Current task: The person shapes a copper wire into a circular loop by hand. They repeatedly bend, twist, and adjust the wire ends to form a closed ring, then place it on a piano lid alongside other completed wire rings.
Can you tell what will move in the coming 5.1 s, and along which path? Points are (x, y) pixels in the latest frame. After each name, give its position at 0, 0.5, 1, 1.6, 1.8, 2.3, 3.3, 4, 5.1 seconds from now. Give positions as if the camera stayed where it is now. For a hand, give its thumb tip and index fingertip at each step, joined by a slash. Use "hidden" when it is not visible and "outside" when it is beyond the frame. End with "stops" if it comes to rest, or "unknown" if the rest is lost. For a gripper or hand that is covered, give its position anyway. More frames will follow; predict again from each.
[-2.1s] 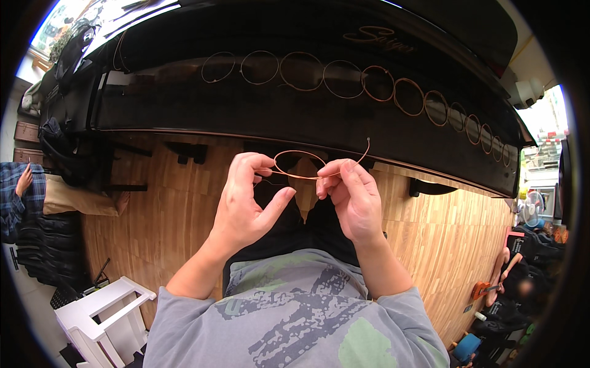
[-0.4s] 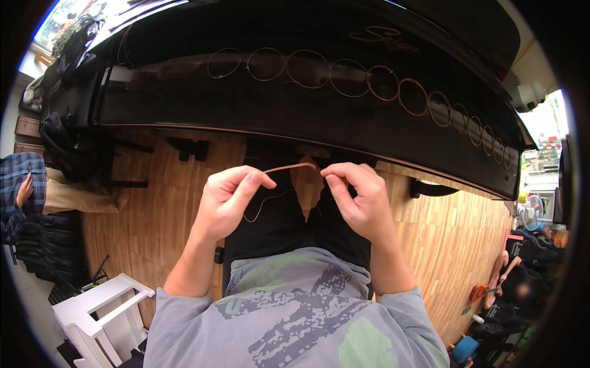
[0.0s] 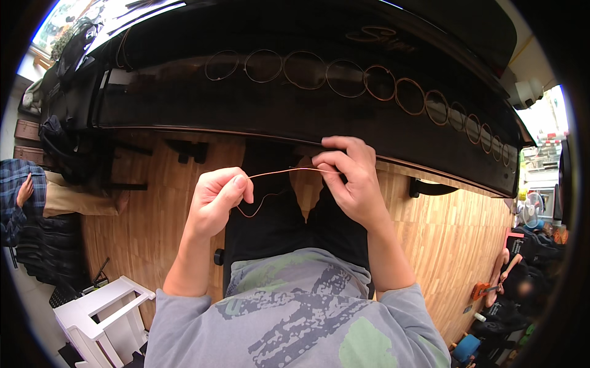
copper wire string: (284, 171) (299, 157) (294, 185) (313, 151) (309, 186) (287, 194) (278, 174) (286, 161) (286, 184)
left hand: (241, 176)/(246, 201) (290, 186)/(289, 161) (271, 170)/(275, 167) (276, 177)/(276, 139) (302, 184)/(296, 157) (291, 178)/(283, 179) (293, 173)/(293, 185) (284, 165)/(292, 169) (276, 154)/(285, 143)
right hand: (326, 167)/(325, 158) (311, 192)/(303, 203) (316, 207)/(303, 221) (310, 187)/(308, 178) (311, 179)/(308, 170) (325, 151)/(320, 153) (299, 166)/(291, 154) (327, 140)/(320, 135) (299, 156)/(297, 152)

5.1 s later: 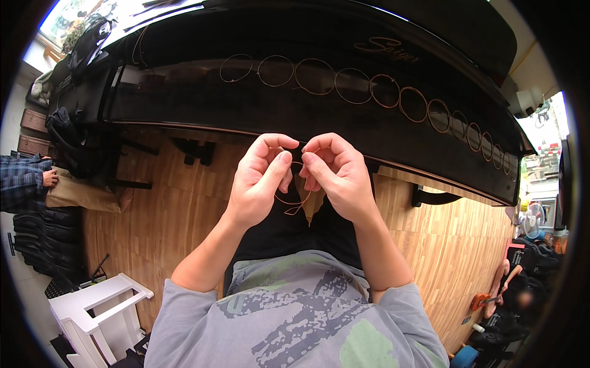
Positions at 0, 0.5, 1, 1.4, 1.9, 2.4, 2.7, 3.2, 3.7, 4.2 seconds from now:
copper wire string: (293, 182) (301, 177) (306, 170) (293, 160) (280, 154) (289, 164) (291, 176) (295, 176) (297, 179) (292, 153)
left hand: (285, 153)/(294, 144) (285, 156)/(290, 145) (286, 160)/(257, 124) (315, 185)/(311, 173) (297, 159)/(305, 154) (277, 201)/(284, 169) (284, 159)/(292, 143) (273, 147)/(288, 139) (298, 167)/(301, 142) (276, 122)/(294, 111)
right hand: (307, 156)/(305, 153) (324, 142)/(323, 131) (317, 139)/(315, 123) (292, 140)/(296, 116) (303, 168)/(308, 152) (313, 150)/(315, 144) (305, 156)/(305, 150) (311, 157)/(307, 145) (309, 162)/(307, 154) (314, 147)/(298, 144)

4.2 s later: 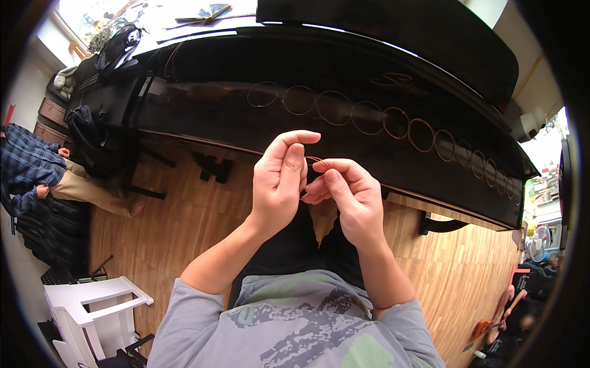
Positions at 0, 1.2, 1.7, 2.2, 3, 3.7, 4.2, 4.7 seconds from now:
copper wire string: (312, 175) (329, 178) (331, 177) (329, 173) (311, 184) (312, 161) (315, 163) (318, 161)
left hand: (300, 146)/(315, 138) (314, 178)/(315, 168) (309, 190)/(329, 175) (295, 176)/(300, 166) (305, 177)/(308, 165) (268, 153)/(261, 128) outside (217, 365)/outside
right hand: (331, 171)/(317, 167) (354, 156)/(339, 159) (352, 151)/(339, 153) (358, 155)/(343, 156) (342, 164)/(327, 174) (334, 176)/(327, 176) (341, 177)/(331, 177) (344, 175)/(334, 175)

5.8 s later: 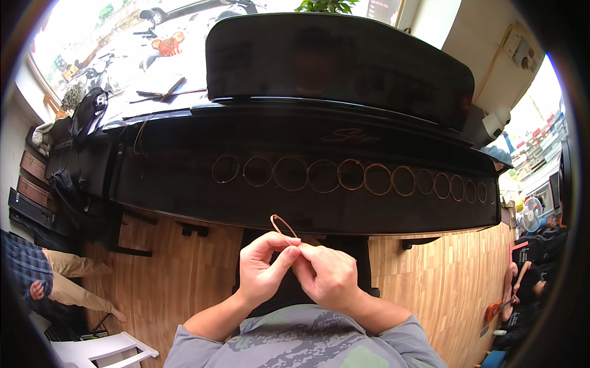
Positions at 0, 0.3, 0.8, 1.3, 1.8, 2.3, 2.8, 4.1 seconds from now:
copper wire string: (285, 230) (277, 240) (300, 229) (287, 228) (297, 227) (304, 241) (286, 244) (291, 231)
left hand: (294, 250)/(294, 243) (269, 240)/(276, 236) (290, 235)/(300, 233) (304, 254)/(305, 252) (287, 233)/(292, 233) (276, 231)/(290, 235) (252, 232)/(263, 239) (302, 263)/(308, 249)
right hand: (298, 257)/(299, 243) (301, 263)/(298, 248) (305, 258)/(310, 252) (308, 262)/(315, 254) (310, 267)/(311, 259) (321, 269)/(323, 269) (330, 250)/(330, 253) (314, 242)/(313, 234)

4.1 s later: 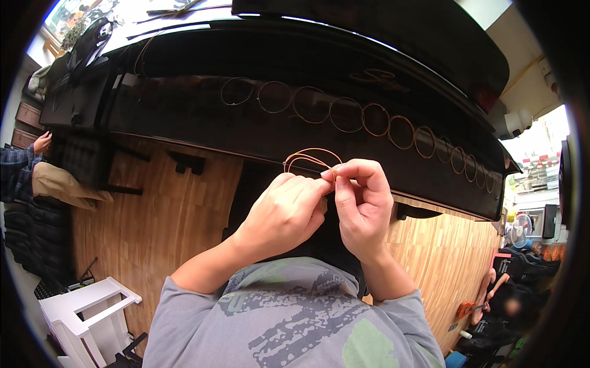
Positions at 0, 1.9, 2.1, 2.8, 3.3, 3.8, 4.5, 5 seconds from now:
copper wire string: (312, 163) (304, 193) (305, 209) (294, 198) (296, 155) (302, 154) (298, 165) (267, 159)
left hand: (317, 204)/(328, 187) (295, 214)/(288, 219) (295, 225)/(288, 230) (298, 218)/(297, 220) (314, 181)/(318, 149) (309, 184)/(316, 140) (298, 183)/(319, 148) (262, 157)/(288, 170)
right hand: (338, 178)/(340, 168) (357, 153)/(350, 154) (350, 156)/(343, 156) (345, 176)/(354, 147) (328, 181)/(349, 160) (320, 173)/(315, 170) (307, 183)/(315, 181) (300, 201)/(302, 183)

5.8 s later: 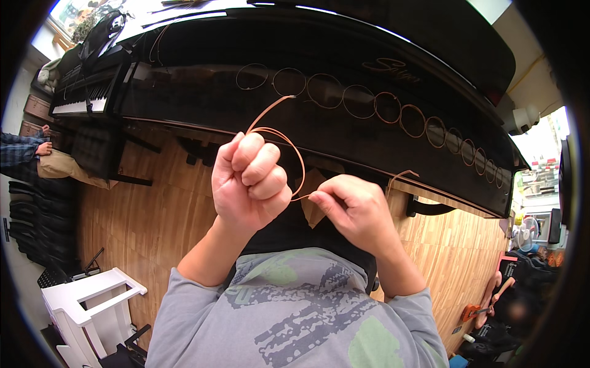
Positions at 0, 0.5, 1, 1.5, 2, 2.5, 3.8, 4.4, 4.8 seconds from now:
copper wire string: (281, 161) (312, 175) (311, 177) (299, 170) (288, 159) (305, 183) (317, 185) (314, 183) (314, 177)
left hand: (240, 132)/(235, 169) (307, 181)/(290, 208) (324, 197)/(309, 216) (322, 199)/(315, 199) (295, 161)/(305, 185) (286, 167)/(273, 195) (298, 154)/(289, 183) (300, 161)/(290, 187) (298, 157)/(291, 188)
right hand: (312, 196)/(325, 198) (327, 186)/(332, 194) (333, 176)/(324, 181) (335, 180)/(322, 173) (311, 200)/(317, 195) (348, 186)/(359, 170) (324, 143)/(307, 150) (349, 134)/(326, 138) (308, 176)/(307, 178)

